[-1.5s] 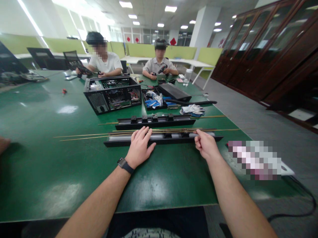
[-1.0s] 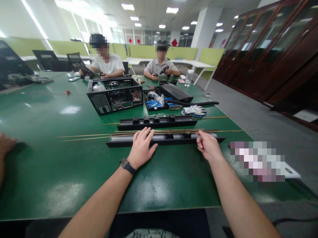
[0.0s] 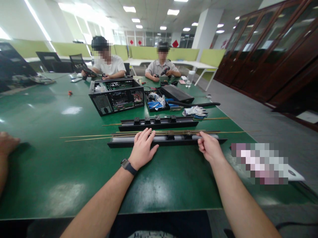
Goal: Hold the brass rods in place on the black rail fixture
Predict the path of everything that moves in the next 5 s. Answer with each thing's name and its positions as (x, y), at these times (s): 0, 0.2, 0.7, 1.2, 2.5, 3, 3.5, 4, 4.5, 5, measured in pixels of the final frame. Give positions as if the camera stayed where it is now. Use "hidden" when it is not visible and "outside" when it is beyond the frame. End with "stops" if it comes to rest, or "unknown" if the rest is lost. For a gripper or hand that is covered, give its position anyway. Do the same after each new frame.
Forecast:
thin brass rod: (160, 136) (159, 136) (155, 136) (152, 136) (144, 137) (142, 137) (142, 137) (142, 136) (142, 136) (139, 135)

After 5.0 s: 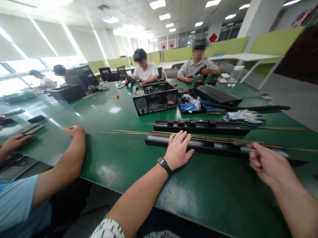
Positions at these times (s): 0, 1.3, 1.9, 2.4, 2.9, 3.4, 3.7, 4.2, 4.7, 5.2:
thin brass rod: (172, 136) (163, 135) (156, 135) (155, 136) (153, 135) stops

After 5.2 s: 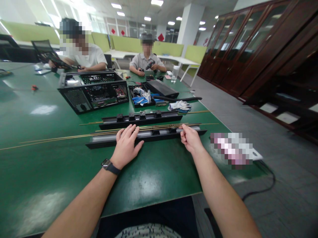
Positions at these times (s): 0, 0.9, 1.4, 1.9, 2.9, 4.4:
thin brass rod: (96, 135) (97, 135) (97, 135) (97, 135) (103, 134) (116, 134)

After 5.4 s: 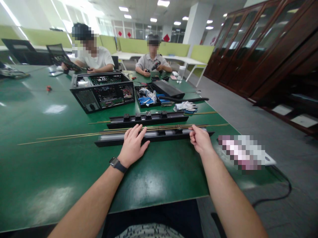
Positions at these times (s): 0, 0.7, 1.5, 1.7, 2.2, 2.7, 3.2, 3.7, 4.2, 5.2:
thin brass rod: (125, 133) (147, 130) (148, 130) (148, 130) (149, 130) (147, 131) (149, 131) (151, 131) (151, 131) (153, 131)

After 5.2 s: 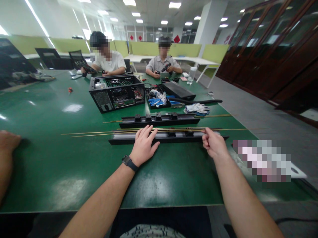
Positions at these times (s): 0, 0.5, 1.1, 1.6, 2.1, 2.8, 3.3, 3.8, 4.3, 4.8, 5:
thin brass rod: (163, 132) (164, 132) (167, 132) (169, 132) (169, 132) (170, 132) (172, 132) (175, 131) stops

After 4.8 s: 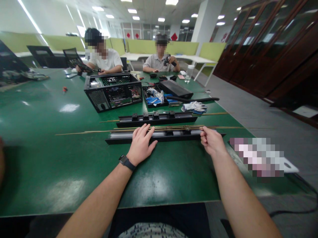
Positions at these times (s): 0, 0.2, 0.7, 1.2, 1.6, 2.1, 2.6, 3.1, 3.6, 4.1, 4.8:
thin brass rod: (173, 130) (174, 130) (173, 129) (173, 129) (174, 129) (176, 129) (176, 129) (179, 129) (182, 130) (186, 130) (187, 130)

